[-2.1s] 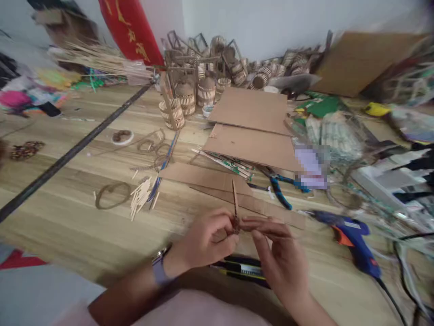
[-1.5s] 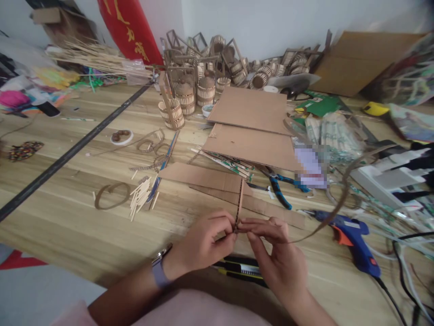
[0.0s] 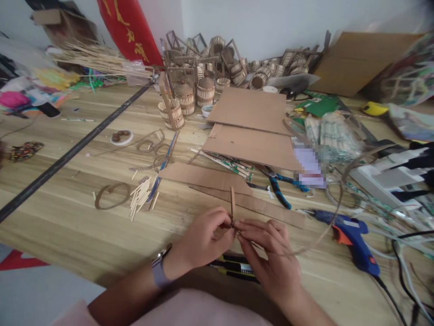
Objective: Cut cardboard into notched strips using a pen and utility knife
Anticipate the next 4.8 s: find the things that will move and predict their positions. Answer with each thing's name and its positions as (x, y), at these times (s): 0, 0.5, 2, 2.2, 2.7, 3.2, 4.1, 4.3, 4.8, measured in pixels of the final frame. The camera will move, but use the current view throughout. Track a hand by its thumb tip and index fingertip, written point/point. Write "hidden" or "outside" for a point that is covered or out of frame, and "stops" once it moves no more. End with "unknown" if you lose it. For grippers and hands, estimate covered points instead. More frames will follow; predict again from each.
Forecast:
wide brown paper ribbon: (329, 226) (325, 212) (324, 218) (313, 209) (310, 217) (336, 241) (358, 205) (307, 216) (303, 219)
left hand: (233, 229)/(228, 236) (228, 227)/(226, 240) (229, 231)/(227, 242) (229, 231)/(226, 242) (230, 228)/(227, 236) (228, 235)/(222, 243) (229, 234)/(223, 243) (229, 238)/(223, 246) (230, 230)/(224, 238)
right hand: (243, 235)/(240, 237) (241, 231)/(239, 236) (247, 228)/(244, 229) (254, 222)/(250, 226) (242, 232)/(243, 232) (252, 230)/(248, 231) (248, 232)/(246, 235) (254, 225)/(250, 228) (242, 232)/(238, 233)

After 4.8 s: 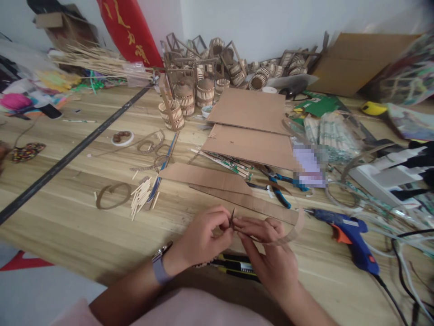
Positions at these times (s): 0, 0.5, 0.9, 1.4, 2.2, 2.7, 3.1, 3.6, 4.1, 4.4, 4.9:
wide brown paper ribbon: (301, 217) (322, 221) (325, 249) (329, 235) (308, 219) (291, 212) (271, 194) (283, 190) (341, 185) (408, 140) (343, 182)
thin curly brown paper strand: (207, 264) (209, 262) (187, 227) (187, 225) (188, 222) (188, 222) (191, 219) (196, 228) (162, 152) (145, 144) (143, 152)
left hand: (230, 229)/(223, 237) (234, 230)/(226, 235) (230, 227)/(229, 239) (227, 230)/(223, 242) (226, 235)/(225, 242) (232, 241)/(226, 249) (239, 235)/(238, 244) (243, 256)/(242, 256) (155, 177)/(154, 185) (164, 163)/(164, 159) (196, 206)/(196, 195)
right hand: (241, 231)/(238, 231) (251, 229)/(246, 229) (241, 234)/(238, 238) (250, 233)/(245, 235) (252, 233)/(247, 235) (284, 215)/(278, 222) (250, 234)/(248, 241) (257, 229)/(255, 235) (304, 211)/(306, 216) (387, 183)/(387, 183) (359, 184)/(360, 189)

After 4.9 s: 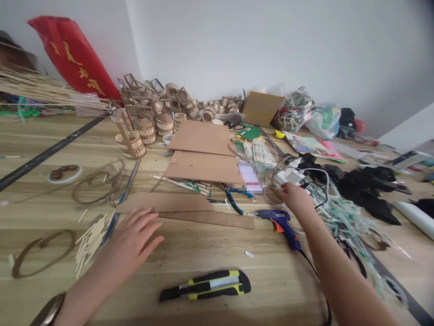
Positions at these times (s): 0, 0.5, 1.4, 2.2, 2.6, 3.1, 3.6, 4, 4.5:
wide cardboard strip: (167, 202) (175, 203) (197, 217) (195, 215) (190, 226) (200, 229) stops
long tapered cardboard strip: (212, 218) (204, 216) (214, 245) (206, 235) (197, 238) (205, 239) stops
left hand: (160, 235)/(161, 223) (165, 214)/(170, 201) (177, 260)/(185, 233) (185, 236)/(184, 233) (162, 231)/(170, 222) (160, 237)/(169, 228) (158, 236)/(169, 229) stops
right hand: (279, 186)/(281, 189) (219, 217)/(220, 216) (224, 222)/(221, 222) (218, 224)/(214, 210) (210, 232)/(204, 220) (237, 233)/(231, 221) (247, 230)/(238, 227) (247, 231)/(241, 231) (247, 232)/(240, 231)

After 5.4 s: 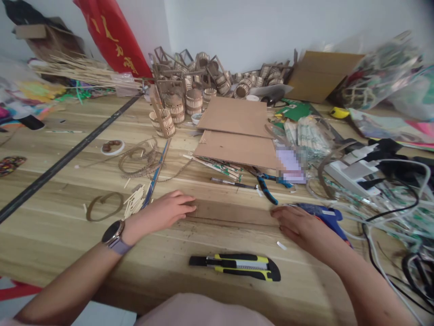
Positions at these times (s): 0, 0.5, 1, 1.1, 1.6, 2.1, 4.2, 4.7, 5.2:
wide cardboard strip: (232, 214) (229, 214) (226, 213) (226, 213) (228, 212) (232, 213) (252, 212) stops
black and clear pen: (235, 184) (235, 184) (235, 184) (235, 184) (235, 184) (235, 184) (274, 231) (273, 234) (332, 239)
left hand: (185, 213)/(196, 210) (178, 206)/(196, 210) (183, 215)/(195, 210) (183, 215)/(194, 210) (183, 213)/(194, 210) (194, 211)/(199, 213) (219, 213)/(251, 223) unknown
right hand: (281, 224)/(274, 227) (280, 225)/(272, 223) (279, 225)/(271, 222) (279, 226)/(272, 223) (281, 225)/(272, 222) (281, 225)/(273, 225) (247, 225)/(249, 230) (246, 226)/(247, 231) (295, 232)/(296, 236)

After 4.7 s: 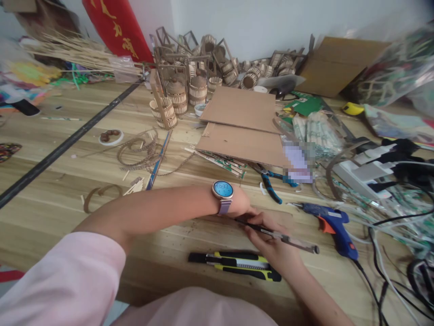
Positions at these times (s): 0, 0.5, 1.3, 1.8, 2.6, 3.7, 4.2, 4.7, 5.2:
wide cardboard strip: (264, 215) (264, 215) (252, 218) (252, 218) (250, 216) (242, 214) stops
black and clear pen: (277, 235) (339, 243) (305, 245) (302, 242) (299, 240) (290, 236) (357, 248) (315, 236) (300, 249)
right hand: (248, 225)/(249, 230) (298, 233)/(299, 236) (285, 223)/(276, 222) (282, 223)/(275, 227) (284, 224)/(276, 228) (259, 226)/(256, 229) (311, 231)/(309, 236) (279, 225)/(278, 231) (284, 225)/(274, 217)

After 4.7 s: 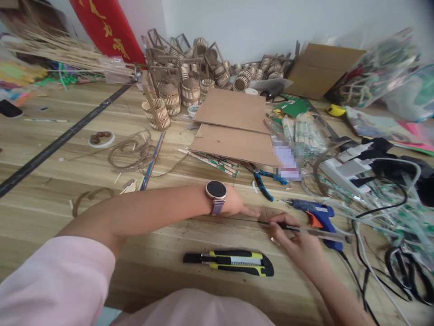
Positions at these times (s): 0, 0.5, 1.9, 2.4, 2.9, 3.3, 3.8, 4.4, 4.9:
black and clear pen: (304, 230) (290, 244) (239, 229) (290, 238) (215, 232) (199, 231) (191, 232) (191, 233) (225, 235)
left hand: (222, 206)/(254, 217) (218, 206)/(253, 217) (196, 206)/(221, 214) (197, 206)/(228, 213) (199, 204)/(225, 215) (199, 203)/(226, 214) (200, 203)/(227, 213) (198, 203)/(227, 214) (198, 206)/(226, 213)
right hand: (271, 222)/(270, 228) (275, 222)/(266, 215) (214, 221)/(212, 222) (255, 225)/(256, 229) (196, 224)/(189, 222) (183, 224)/(175, 221) (179, 223)/(170, 221) (181, 223)/(172, 221) (207, 225)/(203, 225)

